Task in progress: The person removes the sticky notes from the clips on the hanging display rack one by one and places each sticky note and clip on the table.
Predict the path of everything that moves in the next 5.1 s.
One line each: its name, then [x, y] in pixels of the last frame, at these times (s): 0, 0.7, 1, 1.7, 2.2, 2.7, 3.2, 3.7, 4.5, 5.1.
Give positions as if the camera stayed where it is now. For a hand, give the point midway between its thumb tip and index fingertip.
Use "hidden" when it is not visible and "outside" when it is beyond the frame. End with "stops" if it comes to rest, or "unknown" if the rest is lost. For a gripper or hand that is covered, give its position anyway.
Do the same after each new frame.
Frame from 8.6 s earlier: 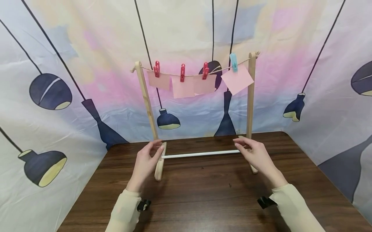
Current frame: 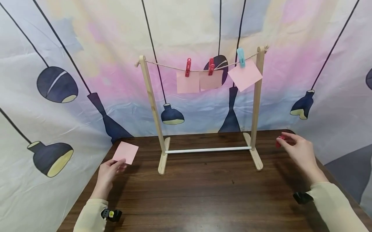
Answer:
pink sticky note: [126, 153] [128, 158] [129, 160] [130, 162] [131, 164] [132, 168] [137, 166] [136, 163] [143, 161] [143, 160]
red clothespin: [281, 140] [280, 150] [281, 155] [280, 156] [274, 158] [268, 162] stops
left hand: [119, 160] [121, 166] [122, 167] [122, 168] [121, 173] [124, 176] [130, 172] [130, 167] [136, 169] [135, 170]
right hand: [276, 136] [275, 144] [276, 148] [274, 151] [268, 154] [261, 159] stops

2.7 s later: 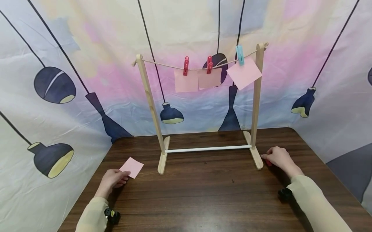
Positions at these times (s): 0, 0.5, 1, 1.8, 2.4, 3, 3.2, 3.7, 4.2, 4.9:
pink sticky note: [131, 168] [136, 166] [135, 163] [143, 161] [143, 160] [142, 161] [142, 161] [142, 161] [142, 161] hidden
left hand: [123, 176] [129, 172] [129, 167] [135, 169] [135, 170] [133, 155] [137, 150] [150, 134] [157, 117] [167, 94]
right hand: [261, 158] [261, 160] [261, 161] [262, 161] [261, 159] [266, 145] [264, 139] [246, 124] [222, 107] [199, 71]

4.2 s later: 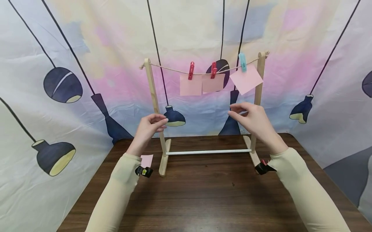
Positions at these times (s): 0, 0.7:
left hand: [162, 118] [173, 96]
right hand: [225, 110] [205, 75]

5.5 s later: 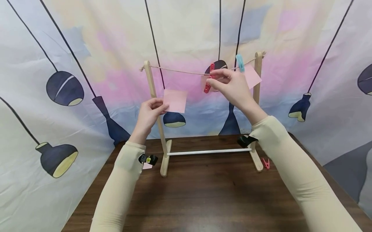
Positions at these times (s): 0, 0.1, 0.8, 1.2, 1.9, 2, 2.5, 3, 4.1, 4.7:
pink sticky note: [175, 101] [173, 104] [161, 118] [154, 126] [143, 134] [139, 136] [128, 145] [124, 152] [125, 159] [127, 159]
red clothespin: [209, 84] [213, 88] [243, 98] [257, 103] [272, 112] [273, 115] [278, 127] [282, 139] [274, 160] [272, 162]
left hand: [163, 103] [160, 106] [148, 118] [141, 126] [130, 137] [127, 138] [115, 146] [111, 154] [112, 161] [114, 162]
right hand: [204, 77] [209, 80] [238, 90] [253, 96] [267, 107] [269, 109] [274, 121] [278, 134] [271, 157] [268, 160]

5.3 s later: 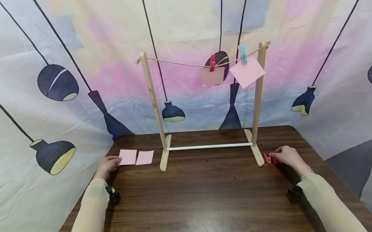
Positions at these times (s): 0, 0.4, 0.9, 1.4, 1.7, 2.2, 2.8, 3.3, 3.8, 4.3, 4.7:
left hand: [114, 159] [114, 161] [113, 162] [113, 162] [115, 163] [115, 163] [115, 143] [123, 120] [140, 112] [162, 107] [179, 101]
right hand: [270, 155] [270, 156] [271, 155] [271, 155] [271, 155] [271, 155] [276, 139] [278, 104] [266, 92] [246, 80] [229, 67]

